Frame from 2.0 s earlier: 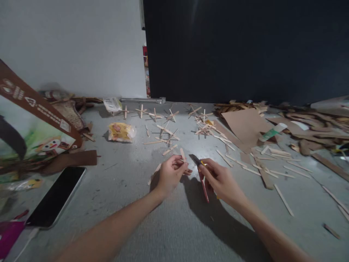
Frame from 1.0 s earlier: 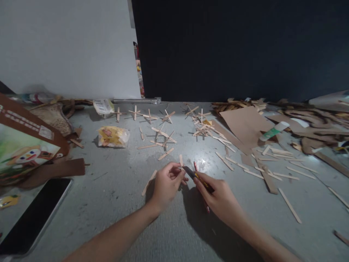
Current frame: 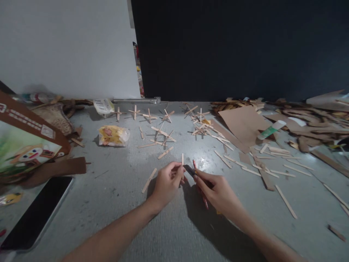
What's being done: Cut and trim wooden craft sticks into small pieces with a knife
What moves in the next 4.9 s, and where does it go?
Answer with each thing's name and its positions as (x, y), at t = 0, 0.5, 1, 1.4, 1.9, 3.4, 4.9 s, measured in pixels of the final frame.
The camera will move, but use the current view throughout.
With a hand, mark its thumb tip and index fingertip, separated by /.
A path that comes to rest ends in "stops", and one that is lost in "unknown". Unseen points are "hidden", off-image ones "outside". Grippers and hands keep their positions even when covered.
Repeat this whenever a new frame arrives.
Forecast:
yellow and black utility knife: (200, 179) (200, 182) (199, 181) (199, 182) (209, 170) (211, 164) (206, 173)
wooden craft stick: (183, 162) (183, 162) (183, 161) (184, 161) (198, 172) hidden (189, 171)
left hand: (187, 167)/(186, 169) (184, 162)/(183, 173) (187, 167)/(187, 164) (188, 170)/(187, 165) (193, 177)/(195, 178) (190, 185)/(188, 171) (182, 184)/(191, 172)
right hand: (193, 176)/(188, 181) (191, 175)/(190, 184) (192, 173)/(192, 184) (192, 175)/(194, 186) (191, 173)/(198, 174) (209, 166)/(207, 165) (205, 173)/(194, 165)

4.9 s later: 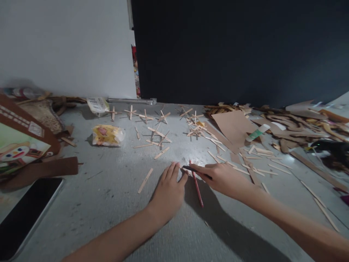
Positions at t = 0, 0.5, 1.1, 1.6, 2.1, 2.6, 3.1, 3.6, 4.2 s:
yellow and black utility knife: (201, 172) (201, 173) (190, 168) (190, 167) (196, 166) (196, 165) (199, 162) (202, 165) (204, 166)
right hand: (200, 173)/(189, 165) (200, 173)/(189, 165) (200, 167)/(190, 167) (198, 167)/(192, 169) (193, 170)/(190, 173) (194, 170)/(188, 168) (196, 168)/(188, 166) (197, 169)/(189, 166) (194, 163)/(189, 165)

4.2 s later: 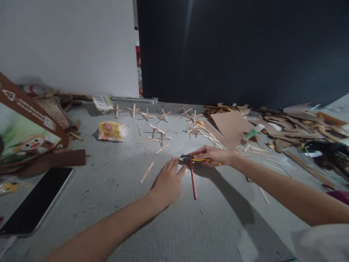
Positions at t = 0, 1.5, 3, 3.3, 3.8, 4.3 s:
yellow and black utility knife: (201, 159) (196, 148) (196, 148) (196, 148) (196, 148) (195, 145)
wooden craft stick: (183, 163) (180, 162) (174, 163) (174, 162) (173, 155) (170, 157)
wooden craft stick: hidden hidden hidden (180, 167) (191, 163) hidden
left hand: (175, 178)/(185, 166) (174, 178)/(183, 167) (174, 157)/(172, 168) (173, 156)/(171, 168) (177, 158)/(175, 164) (175, 155)/(173, 160)
right hand: (192, 158)/(188, 160) (189, 158)/(185, 158) (174, 163)/(178, 170) (177, 158)/(181, 171) (182, 159)/(181, 165) (195, 148)/(190, 147)

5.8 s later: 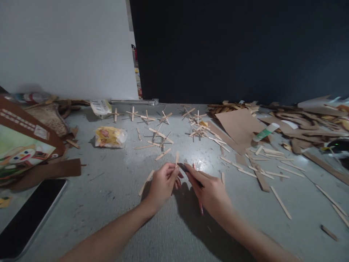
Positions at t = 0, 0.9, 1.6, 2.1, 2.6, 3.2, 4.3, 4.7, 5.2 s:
yellow and black utility knife: (194, 178) (194, 179) (193, 180) (194, 180) (196, 184) (197, 169) (204, 181) stops
wooden craft stick: (177, 161) (177, 163) (177, 163) (176, 163) (174, 161) (184, 168) (190, 172) (190, 175) (185, 166)
left hand: (181, 167)/(180, 172) (178, 170)/(179, 174) (175, 171)/(178, 166) (176, 171)/(178, 164) (180, 165)/(175, 163) (190, 176)/(184, 178) (195, 182)/(185, 181) (192, 180)/(187, 183) (190, 177)/(188, 174)
right hand: (190, 174)/(182, 165) (190, 176)/(182, 167) (187, 175)/(178, 170) (187, 176)/(179, 173) (187, 167)/(185, 177) (183, 170)/(186, 177) (186, 176)/(190, 181) (190, 177)/(189, 179) (200, 171)/(198, 171)

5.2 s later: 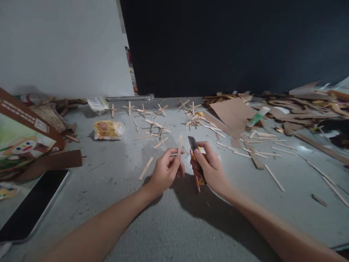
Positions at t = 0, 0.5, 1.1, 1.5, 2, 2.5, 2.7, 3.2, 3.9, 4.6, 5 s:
yellow and black utility knife: (196, 157) (192, 160) (192, 160) (193, 163) (203, 156) (206, 153) (209, 152) (201, 157) (195, 163) (194, 176) (195, 174)
wooden craft stick: (180, 147) (176, 144) (175, 144) (175, 145) (185, 153) (186, 154) (188, 154) (183, 153) (176, 147) (178, 146) (179, 146)
left hand: (184, 155)/(184, 156) (180, 152)/(179, 156) (180, 152)/(178, 155) (179, 155)/(178, 155) (178, 158)/(184, 155) (182, 160)/(187, 154) (184, 161)/(189, 156) (186, 160)/(186, 158) (181, 155)/(178, 149) (175, 160)/(179, 150) (174, 164)/(179, 149)
right hand: (193, 149)/(192, 152) (186, 160)/(184, 164) (186, 162)/(183, 164) (186, 163)/(181, 163) (196, 151)/(194, 158) (194, 146)/(196, 155) (197, 145)/(199, 154) (197, 145)/(196, 149) (188, 161)/(181, 151) (185, 159)/(178, 161) (184, 161)/(179, 164)

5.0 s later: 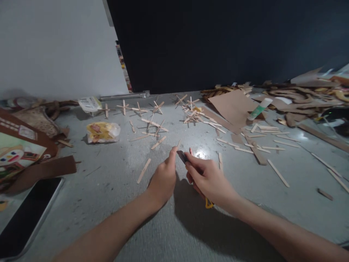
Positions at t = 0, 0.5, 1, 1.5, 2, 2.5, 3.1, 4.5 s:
yellow and black utility knife: (195, 176) (194, 174) (193, 169) (202, 150) (195, 161) (190, 155) (192, 158) (200, 170)
wooden craft stick: (178, 146) (177, 147) (173, 147) (181, 152) (174, 154) (172, 148) stops
red pencil: (195, 171) (195, 171) (195, 171) (195, 171) (195, 171) (203, 176) stops
left hand: (172, 165)/(177, 149) (173, 165)/(176, 148) (173, 158)/(172, 149) (175, 155)/(178, 158) (185, 155)/(185, 156) (180, 154)/(180, 156) (180, 156)/(182, 163) (180, 155)/(176, 166)
right hand: (183, 164)/(177, 166) (184, 166)/(175, 163) (183, 163)/(174, 159) (189, 151)/(190, 150) (183, 152)/(189, 164) (190, 156)/(184, 154) (191, 157)/(183, 155) (183, 156)/(184, 165)

